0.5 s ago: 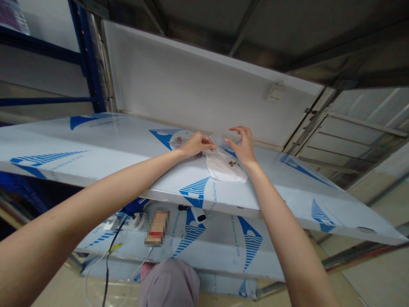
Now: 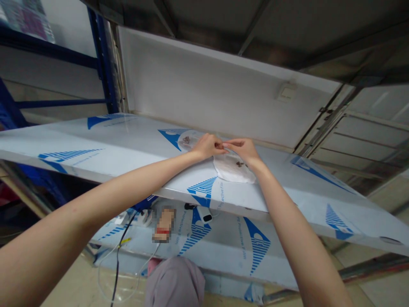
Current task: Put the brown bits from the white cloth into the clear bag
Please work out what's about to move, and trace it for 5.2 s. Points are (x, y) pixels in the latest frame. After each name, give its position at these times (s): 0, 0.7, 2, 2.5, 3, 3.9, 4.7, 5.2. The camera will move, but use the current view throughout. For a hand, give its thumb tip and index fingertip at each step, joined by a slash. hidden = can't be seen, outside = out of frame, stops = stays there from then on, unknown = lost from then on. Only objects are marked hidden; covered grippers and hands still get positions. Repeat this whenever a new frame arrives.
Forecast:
left hand: (225, 150)/(220, 152) (224, 144)/(219, 148) (226, 154)/(229, 137) (228, 157)/(231, 139) (229, 157)/(230, 141) (228, 156)/(229, 141) (227, 155)/(228, 141) (230, 158)/(231, 145)
right hand: (221, 145)/(221, 144) (231, 148)/(231, 151) (245, 164)/(253, 166) (239, 151)/(240, 152) (229, 146)/(227, 145) (239, 152)/(237, 152) (244, 168)/(241, 167) (229, 149)/(227, 149)

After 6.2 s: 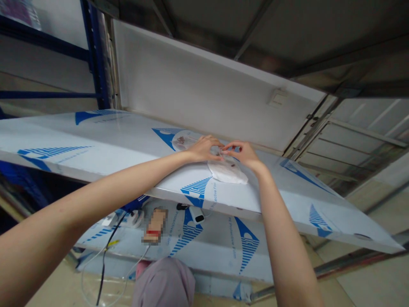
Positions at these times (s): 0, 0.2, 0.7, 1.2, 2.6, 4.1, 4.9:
brown bits: (233, 165) (233, 165) (232, 155) (221, 146) (215, 163) (216, 162) (212, 161)
left hand: (223, 159)/(225, 148) (221, 156)/(223, 145) (221, 156)/(222, 145) (223, 155)/(223, 145) (219, 142)/(219, 145) (221, 143)/(222, 140) (217, 139)/(218, 142)
right hand: (224, 149)/(223, 149) (233, 154)/(231, 152) (231, 157)/(229, 158) (220, 145)/(220, 149) (224, 145)/(236, 137) (224, 143)/(233, 137) (225, 142)/(230, 137)

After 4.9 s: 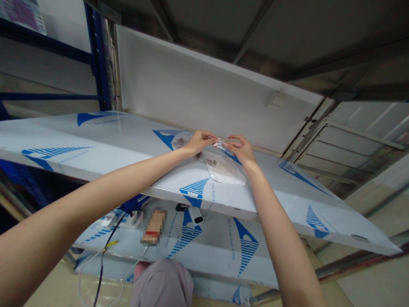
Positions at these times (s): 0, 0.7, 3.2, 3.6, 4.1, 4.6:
small clear zip bag: (214, 153) (200, 143) (197, 151) stops
brown bits: (211, 162) (199, 154) stops
smartphone: (154, 228) (154, 228) hidden (152, 229) (176, 285) outside
white charging cable: (131, 273) (131, 273) (131, 273) (133, 277) (127, 300) outside
left hand: (216, 141)/(217, 144) (198, 125)/(200, 131) unknown
right hand: (224, 144)/(229, 139) (223, 143)/(225, 141) outside/(198, 272) (199, 259)/(189, 247) (220, 281)/(211, 241) outside/(237, 258)

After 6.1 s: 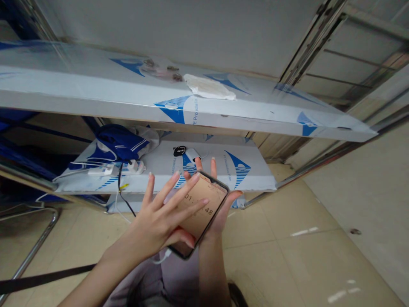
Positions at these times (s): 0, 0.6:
white charging cable: (160, 260) (124, 219)
left hand: (196, 236)/(206, 202) (188, 246)/(195, 212)

